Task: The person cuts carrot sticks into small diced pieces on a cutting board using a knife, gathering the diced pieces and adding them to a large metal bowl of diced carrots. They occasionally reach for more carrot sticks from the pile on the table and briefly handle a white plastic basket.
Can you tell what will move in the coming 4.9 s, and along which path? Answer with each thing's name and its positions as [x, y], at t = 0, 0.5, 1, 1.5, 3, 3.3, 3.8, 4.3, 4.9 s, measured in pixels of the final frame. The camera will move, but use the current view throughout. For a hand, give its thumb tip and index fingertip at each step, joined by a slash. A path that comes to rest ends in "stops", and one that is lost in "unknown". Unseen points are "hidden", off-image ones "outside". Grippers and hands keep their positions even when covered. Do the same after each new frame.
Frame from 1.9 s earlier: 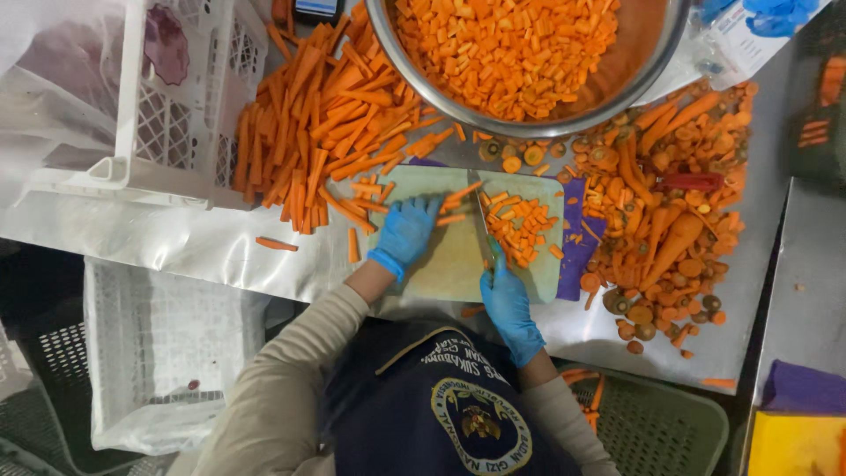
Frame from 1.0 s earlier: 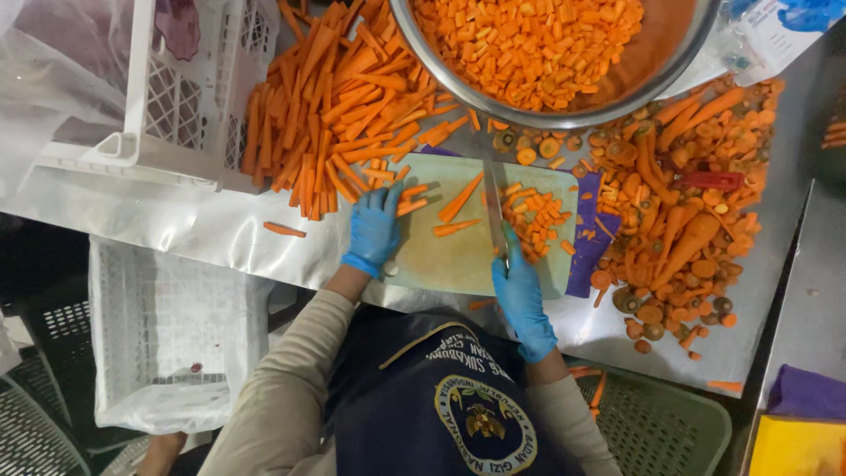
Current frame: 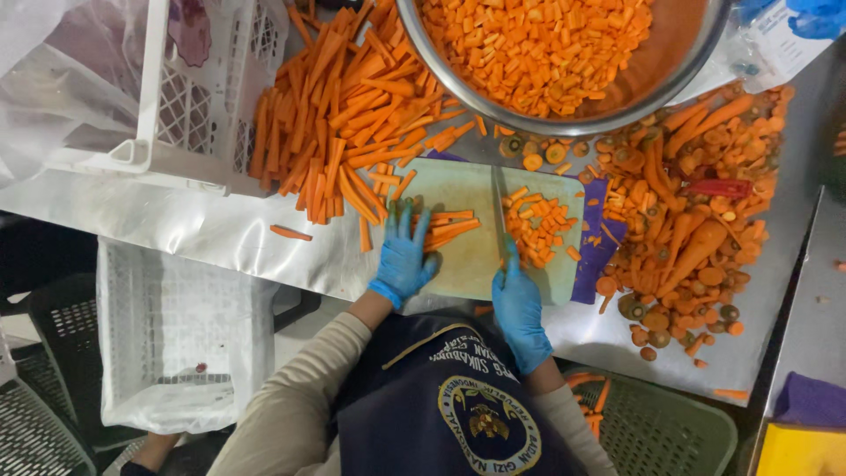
kitchen knife with green handle: [504, 230] [493, 231] [483, 231] [469, 231] [466, 218] [456, 230] [448, 223] [448, 236] [442, 242]
bunch of carrot sticks: [446, 227] [441, 227] [435, 229] [436, 232] [451, 231] [442, 238] [438, 235] [432, 243] [430, 245]
left hand: [436, 257]/[425, 208] [443, 257]/[419, 204] [442, 258]/[414, 204] [429, 258]/[425, 215] [452, 252]/[453, 218] [445, 256]/[441, 225] [438, 252]/[440, 227] [432, 263]/[427, 233] [432, 265]/[427, 237]
right hand: [499, 273]/[512, 242] [489, 268]/[502, 236] [481, 269]/[489, 236] [471, 274]/[475, 238] [466, 253]/[476, 220] [465, 275]/[470, 245] [447, 261]/[455, 229] [455, 280]/[464, 248] [450, 288]/[458, 265]

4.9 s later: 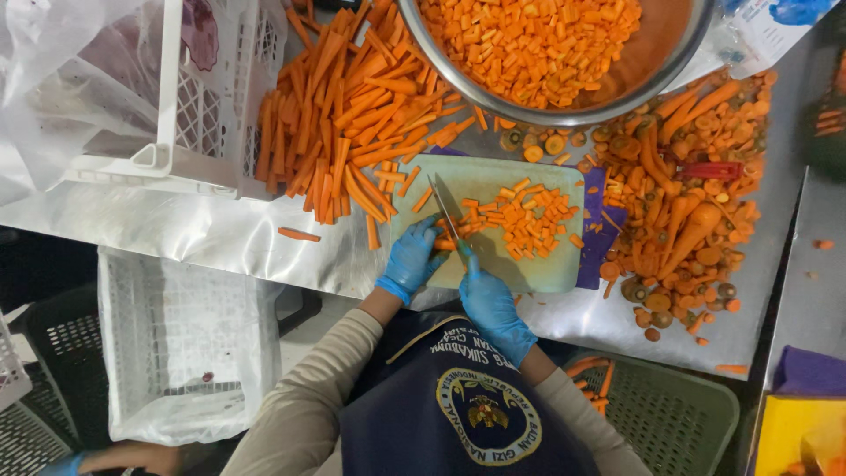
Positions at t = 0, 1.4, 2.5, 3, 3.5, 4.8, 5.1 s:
kitchen knife with green handle: [453, 233] [449, 235] [456, 241] [531, 243] [485, 259] [464, 250] [496, 228]
bunch of short carrot sticks: [393, 177] [393, 177] [393, 177] [393, 177] [393, 177] [389, 170] [386, 160]
left hand: [445, 256]/[439, 229] [447, 254]/[440, 242] [450, 256]/[443, 240] [499, 249]/[491, 197] [447, 227]/[444, 218] [419, 187]/[396, 134] [401, 148]/[399, 121]
right hand: [464, 277]/[470, 255] [464, 278]/[463, 246] [473, 275]/[475, 247] [530, 281]/[545, 251] [498, 303]/[502, 273] [476, 283]/[482, 256] [499, 269]/[504, 239]

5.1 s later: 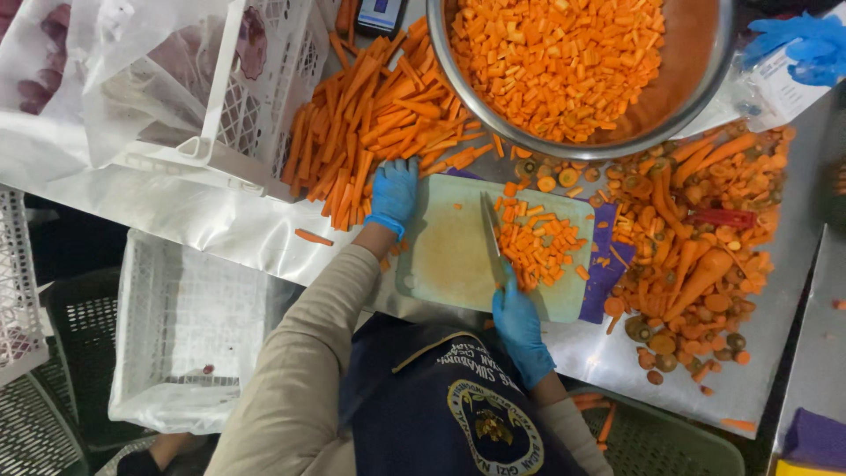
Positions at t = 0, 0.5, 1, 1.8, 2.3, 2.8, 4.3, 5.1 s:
bunch of short carrot sticks: [399, 178] [445, 244] [456, 259] [459, 261] [458, 258] [460, 261] [460, 266] [479, 262]
left hand: [413, 168]/[414, 144] [477, 270]/[489, 235] [442, 279]/[447, 235] [445, 249]/[462, 228] [429, 248]/[450, 218] [443, 264]/[456, 237] [421, 243]/[418, 213] [472, 278]/[478, 257]

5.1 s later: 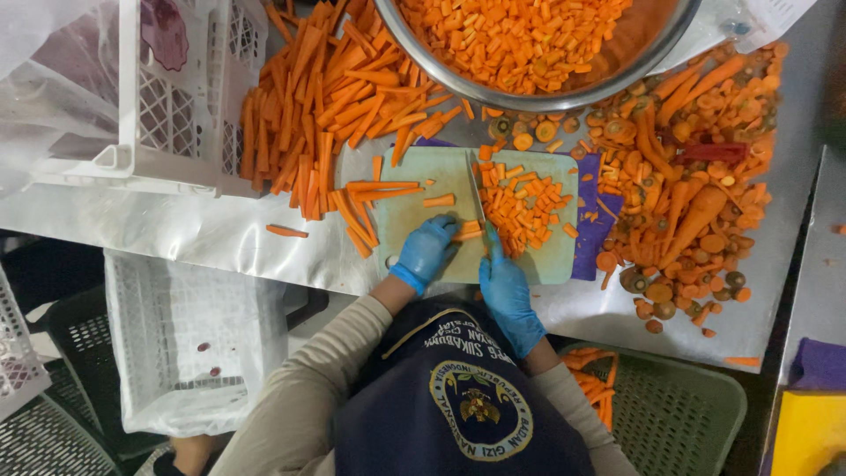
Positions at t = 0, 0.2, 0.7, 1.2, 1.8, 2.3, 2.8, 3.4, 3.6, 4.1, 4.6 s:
kitchen knife with green handle: [482, 218] [481, 222] [467, 220] [460, 242] [464, 231] [469, 224] [479, 221] [464, 219] [457, 216] [460, 222] [469, 214]
few long thin carrot sticks: [385, 189] [385, 189] [385, 189] [385, 189] [385, 189] [384, 184] [440, 226] [432, 231] [429, 231] [443, 236] [443, 236]
left hand: [457, 248]/[460, 226] [462, 246]/[460, 226] [464, 243]/[461, 228] [419, 206]/[422, 192] [453, 235]/[450, 230] [393, 212]/[394, 180] [436, 237]/[441, 217] [419, 248]/[423, 225] [417, 244]/[422, 222] [440, 246]/[444, 230] [440, 249]/[442, 227]
right hand: [484, 261]/[496, 227] [484, 268]/[491, 232] [471, 262]/[477, 224] [470, 285]/[480, 258] [476, 274]/[481, 238] [470, 267]/[480, 237] [485, 259]/[492, 230] [473, 263]/[478, 232] [463, 255]/[472, 227] [473, 265]/[474, 229] [470, 252]/[478, 224]

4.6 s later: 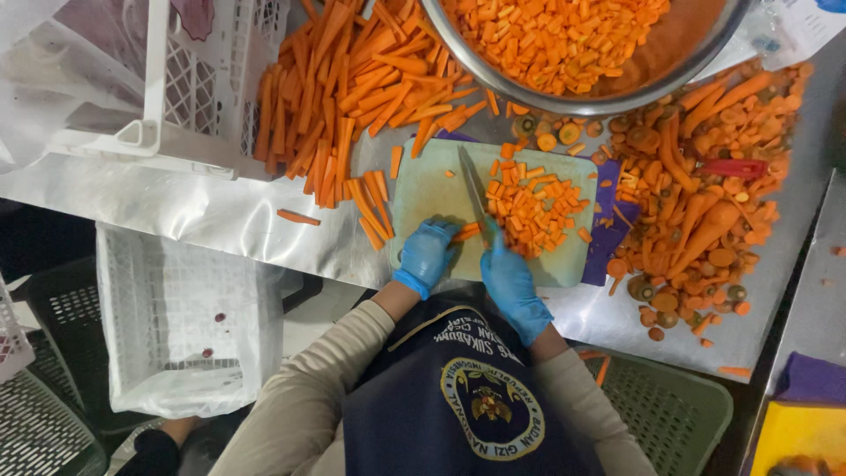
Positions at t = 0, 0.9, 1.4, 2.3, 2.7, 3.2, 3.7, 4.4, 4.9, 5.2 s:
kitchen knife with green handle: [485, 214] [471, 222] [461, 221] [467, 229] [487, 217] [486, 236] [463, 238] [456, 242] [455, 240] [451, 236]
few thick carrot sticks: [371, 208] [371, 208] [371, 208] [394, 206] [455, 235] [450, 235] [452, 234] [449, 230] [448, 226] [447, 223]
left hand: [455, 248]/[459, 226] [457, 254]/[455, 229] [458, 247]/[458, 230] [398, 217]/[403, 198] [449, 249]/[449, 213] [428, 240]/[439, 222] [433, 236]/[446, 215] [440, 242]/[423, 215] [425, 216]/[416, 208] [425, 214]/[418, 205]
right hand: [484, 252]/[493, 225] [479, 267]/[486, 237] [467, 259]/[472, 223] [471, 263]/[481, 230] [490, 258]/[501, 225] [492, 278]/[501, 246] [480, 280]/[482, 246] [471, 281]/[472, 254] [473, 275]/[471, 252] [467, 275]/[460, 238]

